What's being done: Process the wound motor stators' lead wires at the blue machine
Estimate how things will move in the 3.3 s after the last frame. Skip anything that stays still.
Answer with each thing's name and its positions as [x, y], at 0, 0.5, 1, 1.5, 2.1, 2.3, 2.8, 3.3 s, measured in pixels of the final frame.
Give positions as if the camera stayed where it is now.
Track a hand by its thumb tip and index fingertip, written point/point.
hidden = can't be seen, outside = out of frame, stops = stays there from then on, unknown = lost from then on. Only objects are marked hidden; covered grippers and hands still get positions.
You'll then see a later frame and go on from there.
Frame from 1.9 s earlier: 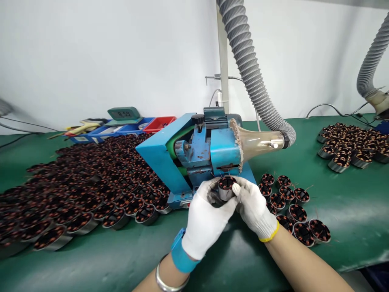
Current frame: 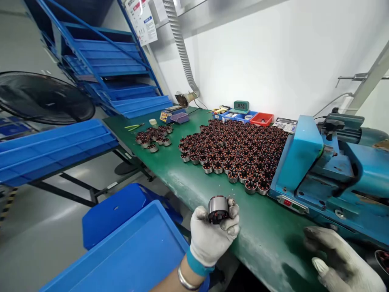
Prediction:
copper-wound motor stator: [218, 209] [260, 218] [358, 214] [376, 211] [381, 212] [379, 212] [365, 211] [380, 217]
left hand: [210, 212]/[228, 203] [258, 228]/[266, 211] [369, 228]/[351, 204] [385, 225]/[375, 208] outside/[377, 216] outside/[377, 214] [382, 227]/[363, 206] outside/[379, 214]

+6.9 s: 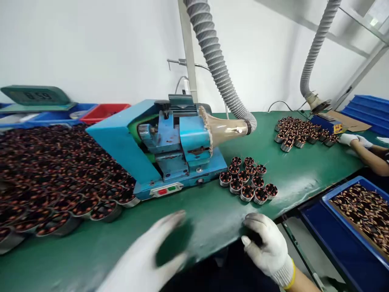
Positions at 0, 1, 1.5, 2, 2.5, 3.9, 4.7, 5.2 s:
copper-wound motor stator: [225, 178] [195, 203] [188, 200] [194, 169] [198, 159] [196, 180] [193, 176] [197, 163]
right hand: [245, 239]/[243, 224] [201, 207]/[207, 203] [205, 218]/[203, 197] [190, 178]/[197, 161] [194, 167]/[199, 155] [202, 174]/[204, 181] [195, 183]/[201, 171] [194, 167]/[195, 155]

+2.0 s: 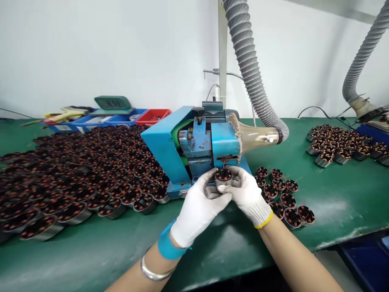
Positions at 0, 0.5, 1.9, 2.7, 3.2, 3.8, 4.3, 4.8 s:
copper-wound motor stator: [223, 179] [227, 169] [224, 192] [222, 187] [226, 172] [227, 169] [228, 182] [222, 187]
left hand: [231, 192]/[218, 170] [236, 182]/[222, 162] [222, 199]/[221, 184] [230, 193]/[215, 179] [232, 177]/[223, 165] [234, 175]/[226, 165] [234, 184]/[221, 173] [233, 188]/[218, 178]
right hand: [218, 188]/[224, 169] [223, 177]/[227, 163] [230, 185]/[231, 192] [223, 194]/[228, 180] [222, 177]/[223, 163] [225, 173]/[226, 161] [224, 188]/[226, 169] [254, 164]/[249, 178]

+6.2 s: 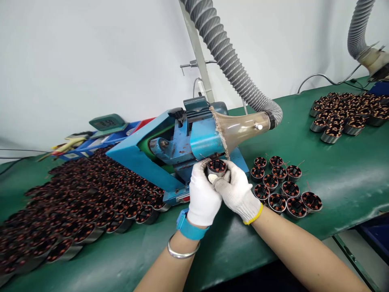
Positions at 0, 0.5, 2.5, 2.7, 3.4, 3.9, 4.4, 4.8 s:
copper-wound motor stator: [216, 170] [214, 177] hidden hidden hidden hidden hidden hidden
copper-wound motor stator: [261, 192] [261, 192] hidden [200, 196] [214, 172] [215, 168] [214, 171] [210, 190]
left hand: [225, 172]/[212, 162] [225, 182]/[209, 169] unknown
right hand: [211, 177]/[214, 165] [208, 190]/[213, 169] unknown

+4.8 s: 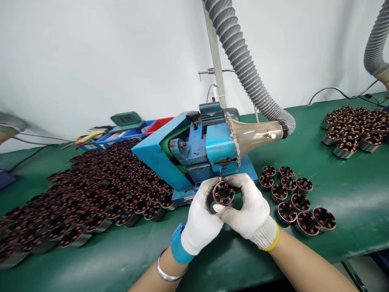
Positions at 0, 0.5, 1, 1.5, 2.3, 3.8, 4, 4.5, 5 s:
copper-wound motor stator: [223, 194] [218, 200] [218, 197] [214, 196] [210, 199] [225, 171] [225, 173] [225, 177] [222, 195]
left hand: [229, 198]/[221, 178] [226, 204]/[217, 186] [227, 200]/[213, 186] [221, 196]/[213, 183] [217, 204]/[215, 190] [234, 175]/[226, 167] [236, 175]/[226, 167] [234, 182]/[223, 171] [233, 194]/[218, 181]
right hand: [218, 205]/[225, 179] [220, 204]/[217, 188] [225, 189]/[228, 180] [225, 200]/[224, 182] [224, 206]/[217, 200] [228, 172]/[226, 162] [228, 174]/[227, 163] [228, 180]/[229, 168] [255, 165]/[253, 170]

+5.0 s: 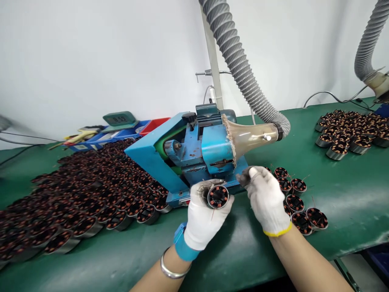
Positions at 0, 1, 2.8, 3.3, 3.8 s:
copper-wound motor stator: [218, 196] [221, 176] hidden hidden hidden
copper-wound motor stator: [287, 212] [287, 212] [287, 212] [280, 211] [233, 216]
left hand: [229, 196]/[214, 183] [229, 180]/[221, 167] unknown
right hand: [251, 167]/[248, 172] [220, 178]/[219, 166] outside outside/[193, 273] [219, 220]/[232, 207]

